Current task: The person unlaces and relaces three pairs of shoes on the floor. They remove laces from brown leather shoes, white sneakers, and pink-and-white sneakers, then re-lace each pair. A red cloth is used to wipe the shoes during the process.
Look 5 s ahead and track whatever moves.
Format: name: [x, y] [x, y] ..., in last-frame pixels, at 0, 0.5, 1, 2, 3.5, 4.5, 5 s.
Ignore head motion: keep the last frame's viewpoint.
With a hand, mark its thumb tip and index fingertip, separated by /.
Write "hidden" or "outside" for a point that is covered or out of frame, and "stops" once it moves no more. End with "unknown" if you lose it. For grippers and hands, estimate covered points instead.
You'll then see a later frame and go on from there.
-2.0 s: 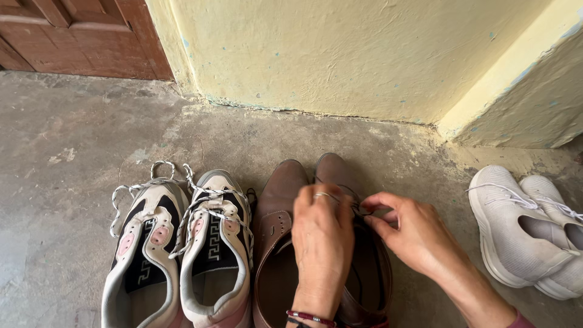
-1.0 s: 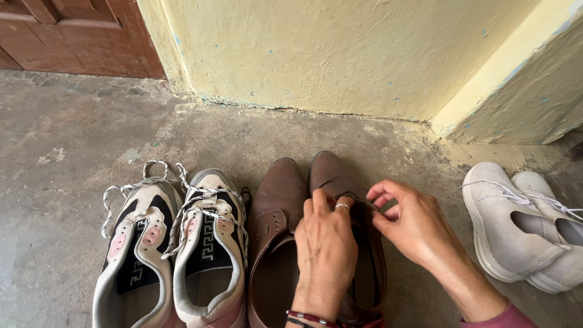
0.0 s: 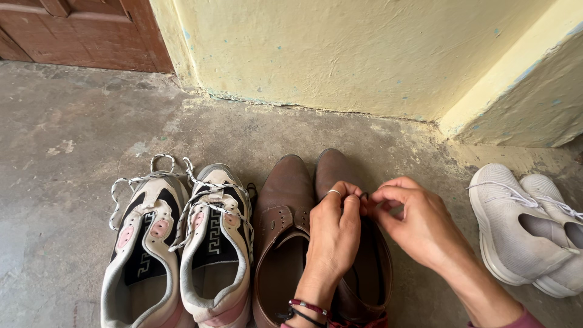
dark brown shoelace: [364, 199] [371, 199] [350, 185] [350, 200] [349, 199] [362, 195] [366, 189]
left hand: [349, 193]/[359, 197] [375, 211]/[368, 201] [361, 185]/[364, 182] [329, 187]/[321, 173] [342, 198]/[337, 206] [355, 209]/[352, 196] [343, 201]/[353, 182]
right hand: [375, 209]/[370, 199] [376, 195]/[374, 189] [370, 212]/[370, 208] [374, 212]/[373, 207] [360, 205]/[359, 195] [365, 192]/[362, 187] [373, 193]/[369, 183]

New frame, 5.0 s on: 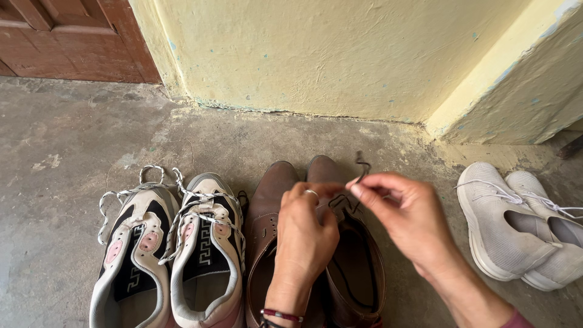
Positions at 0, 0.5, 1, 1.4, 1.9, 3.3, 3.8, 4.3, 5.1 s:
dark brown shoelace: [351, 193] [343, 190] [329, 197] [337, 199] [351, 205] [360, 205] [350, 200] [341, 202] [342, 201]
left hand: [329, 206]/[338, 186] [336, 200]/[336, 183] [315, 192]/[312, 192] [333, 209]/[329, 190] [333, 205]/[333, 202] [360, 212]/[351, 204] [359, 207]/[347, 199] [332, 206]/[327, 184] [321, 195]/[312, 175]
right hand: [358, 197]/[354, 187] [350, 202]/[345, 192] [348, 216]/[341, 207] [359, 206]/[361, 200] [360, 194]/[358, 194] [373, 211]/[366, 199] [358, 200]/[354, 194] [352, 206]/[350, 200] [357, 199]/[359, 193]

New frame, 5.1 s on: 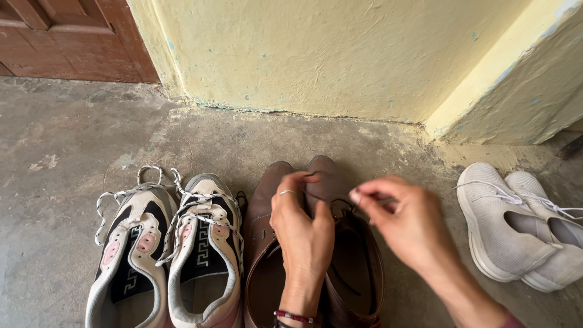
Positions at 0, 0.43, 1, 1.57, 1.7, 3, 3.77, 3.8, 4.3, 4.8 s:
dark brown shoelace: [342, 202] [363, 176] [346, 203] [340, 204] [340, 204] [322, 197] [329, 196] [332, 195] [312, 185] [330, 206]
left hand: [320, 196]/[311, 176] [354, 201]/[349, 195] [338, 222]/[342, 192] [347, 216]/[342, 213] [348, 217]/[342, 214] [315, 211]/[308, 194] [329, 216]/[324, 204] [332, 216]/[327, 203] [327, 223]/[332, 204] [310, 192]/[307, 197]
right hand: [356, 201]/[359, 195] [379, 176]/[372, 168] [357, 210]/[355, 203] [362, 224]/[361, 212] [377, 224]/[370, 211] [344, 229]/[339, 215] [358, 217]/[357, 204] [353, 226]/[352, 208] [382, 241]/[348, 203] [348, 236]/[350, 221]

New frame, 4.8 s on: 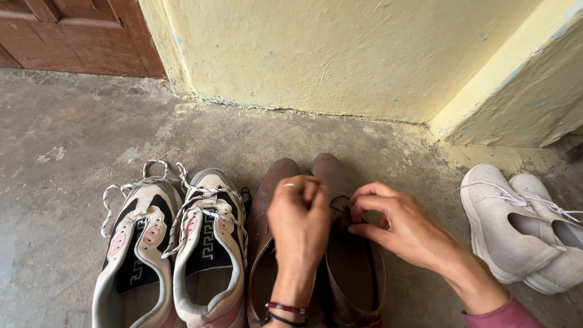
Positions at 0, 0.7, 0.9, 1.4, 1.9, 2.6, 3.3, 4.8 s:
dark brown shoelace: [337, 202] [352, 203] [345, 202] [345, 195] [353, 185] [360, 186] [354, 182] [344, 209]
left hand: [318, 188]/[315, 193] [325, 203]/[338, 199] [336, 214]/[341, 225] [338, 204]/[333, 190] [332, 195]/[330, 175] [356, 176]/[357, 162] [348, 205]/[349, 166] [316, 217]/[317, 213]
right hand: [354, 232]/[356, 218] [373, 196]/[368, 167] [354, 209]/[342, 187] [364, 193]/[358, 177] [374, 184]/[371, 163] [375, 203]/[366, 173] [377, 183]/[370, 174] [365, 210]/[363, 206]

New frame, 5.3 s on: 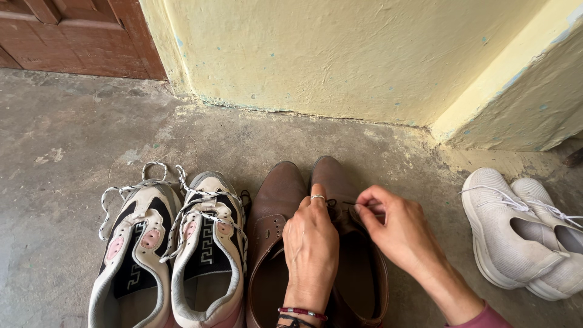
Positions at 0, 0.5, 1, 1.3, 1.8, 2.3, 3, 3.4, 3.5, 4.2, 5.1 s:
dark brown shoelace: [337, 204] [335, 213] [335, 214] [334, 212] [332, 211] [330, 209] [326, 204] [347, 207] [366, 222] [289, 233] [274, 193]
left hand: [316, 194]/[322, 203] [317, 201]/[322, 202] [317, 208]/[321, 206] [324, 211]/[324, 209] [318, 211]/[320, 209] [317, 208]/[320, 210] [315, 203]/[316, 181] [354, 207]/[355, 191] [356, 214]/[350, 209] [269, 194]/[270, 146] [260, 163]/[254, 177]
right hand: [361, 209]/[359, 203] [351, 223]/[345, 214] [352, 218]/[344, 209] [344, 214]/[336, 206] [342, 221]/[333, 205] [336, 212]/[335, 207] [366, 216]/[360, 212] [374, 224]/[362, 194] [377, 254]/[365, 202] [370, 270]/[357, 247] [357, 285]/[349, 262]

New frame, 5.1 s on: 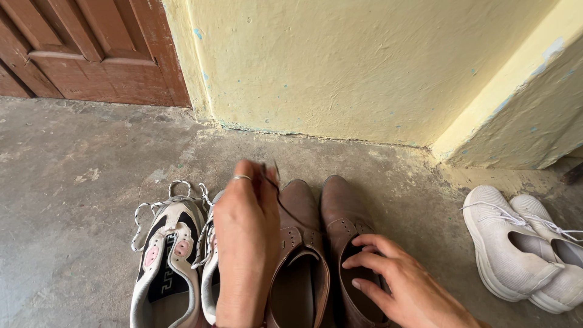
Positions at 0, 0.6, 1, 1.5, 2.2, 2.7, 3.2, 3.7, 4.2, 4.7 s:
dark brown shoelace: [281, 202] [220, 182] stops
brown leather shoe: [352, 244] [355, 247] [344, 246] [297, 238] [317, 238] stops
brown leather shoe: [299, 251] [299, 251] [291, 233] [241, 234] [272, 239] stops
pink-and-white sneaker: [169, 261] [169, 261] [169, 261] [108, 263] [143, 290] stops
pink-and-white sneaker: [210, 255] [210, 255] [210, 255] [174, 255] [188, 259] stops
white knit sneaker: [505, 243] [505, 243] [505, 243] [505, 243] [505, 243] [483, 225] [473, 227] [421, 224] [382, 229] [368, 236]
white knit sneaker: [552, 243] [552, 243] [552, 243] [552, 243] [552, 243] [524, 239] [526, 243] [477, 235] [424, 223] [414, 232]
left hand: [269, 176]/[265, 188] [286, 241]/[295, 229] [298, 242]/[301, 221] [248, 229]/[245, 220] [398, 243]/[399, 216] [517, 268]/[514, 247] [498, 271]/[501, 272] [449, 273]/[453, 272] [410, 285]/[413, 283] [392, 293]/[393, 291]
right hand: [353, 284]/[346, 264] [379, 264]/[391, 215] [367, 287]/[366, 239] [321, 293]/[312, 243] [435, 268]/[425, 232] [526, 284]/[524, 256] [530, 277]/[514, 267] [468, 266]/[458, 264] [432, 273]/[421, 274] [418, 289]/[403, 279]

